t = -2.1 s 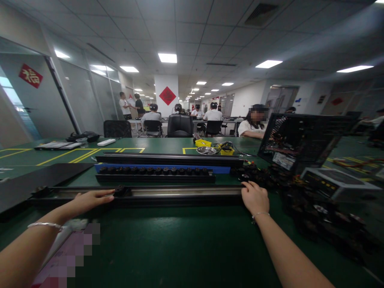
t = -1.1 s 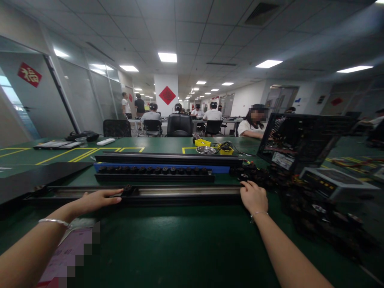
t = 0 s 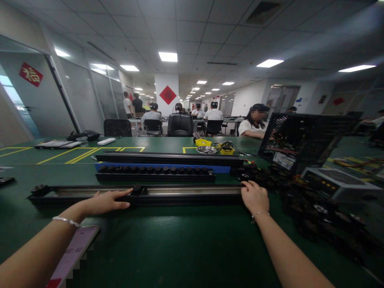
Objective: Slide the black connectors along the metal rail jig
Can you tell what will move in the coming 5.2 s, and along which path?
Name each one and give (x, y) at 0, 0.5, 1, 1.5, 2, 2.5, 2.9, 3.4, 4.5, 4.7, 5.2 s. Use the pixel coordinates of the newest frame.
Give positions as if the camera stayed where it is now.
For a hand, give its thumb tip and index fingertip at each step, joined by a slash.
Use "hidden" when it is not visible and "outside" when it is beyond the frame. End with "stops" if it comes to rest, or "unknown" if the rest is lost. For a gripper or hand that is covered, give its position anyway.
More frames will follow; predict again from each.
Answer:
black connector: (139, 190) (140, 190) (141, 191) (145, 190) (147, 190) (147, 190) (149, 190) (149, 190) (155, 189) (156, 190) (158, 189)
left hand: (129, 202)/(131, 189) (132, 208)/(133, 188) (140, 209)/(136, 186) (149, 201)/(139, 186) (152, 195)/(139, 185) (151, 193)/(141, 186) (151, 193)/(143, 186) (152, 193)/(144, 186) (156, 194)/(150, 186) (157, 195)/(151, 186) (160, 195)/(154, 186)
right hand: (246, 187)/(242, 183) (246, 188)/(242, 182) (245, 187)/(242, 182) (245, 187)/(242, 182) (246, 187)/(242, 182) (246, 187)/(242, 182) (245, 187)/(242, 182) (246, 187)/(242, 182) (246, 187)/(242, 182) (238, 186)/(238, 182) (233, 186)/(234, 182)

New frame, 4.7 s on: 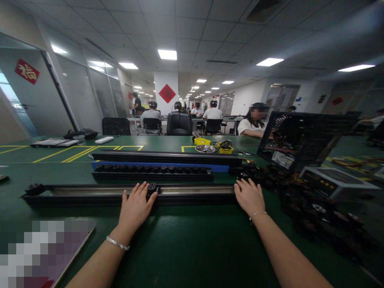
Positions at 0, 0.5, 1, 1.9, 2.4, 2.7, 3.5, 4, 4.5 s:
black connector: (153, 189) (155, 188) (158, 188) (163, 188) (164, 188) (165, 188) (167, 190) (170, 189) (172, 189)
right hand: (237, 185)/(236, 181) (232, 186)/(232, 181) (231, 186)/(230, 181) (231, 186)/(229, 182) (228, 187)/(229, 182) (219, 191)/(219, 183) (214, 198)/(218, 198) (215, 198)/(218, 199) (214, 202)/(217, 196)

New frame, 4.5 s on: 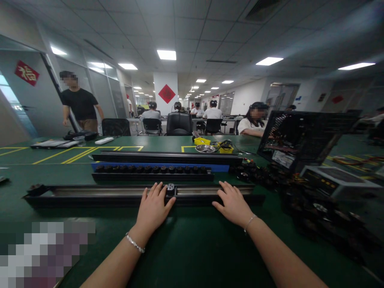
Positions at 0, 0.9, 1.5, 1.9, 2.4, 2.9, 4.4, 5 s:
black connector: (172, 190) (176, 190) (181, 190) (183, 189) (187, 189) (193, 189) (199, 189) (204, 188)
right hand: (214, 202)/(217, 196) (214, 200)/(217, 198) (206, 202)/(200, 190) (196, 206)/(187, 194) (200, 205)/(190, 194) (205, 203)/(196, 194) (195, 189)/(196, 184) (200, 189)/(201, 184)

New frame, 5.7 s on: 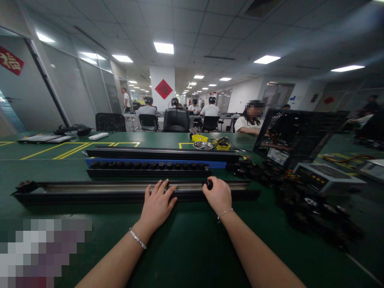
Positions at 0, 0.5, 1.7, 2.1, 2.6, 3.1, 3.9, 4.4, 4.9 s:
black connector: (209, 184) (212, 183) (232, 181) (232, 181) (236, 183) (239, 182) (241, 182) (244, 183) (245, 183)
right hand: (206, 184)/(207, 181) (208, 184)/(209, 182) (230, 183)/(231, 179) (230, 183)/(231, 179) (232, 183)/(235, 181) (235, 183)/(238, 179) (236, 182)/(243, 178) stops

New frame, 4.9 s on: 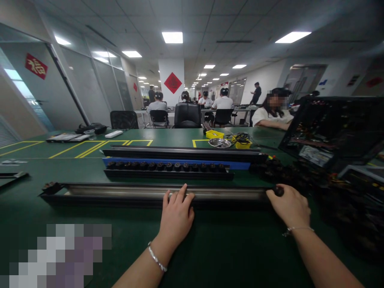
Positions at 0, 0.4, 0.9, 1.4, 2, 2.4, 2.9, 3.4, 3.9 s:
black connector: (278, 190) (279, 191) (283, 191) (288, 190) (297, 191) (297, 190) (300, 191) (325, 194) (332, 187)
right hand: (270, 189)/(276, 186) (270, 190)/(276, 187) (276, 190)/(280, 186) (282, 190)/(286, 184) (290, 190)/(293, 186) (289, 190)/(294, 186) (291, 189)/(296, 186) (312, 192)/(319, 188) (328, 190)/(331, 183)

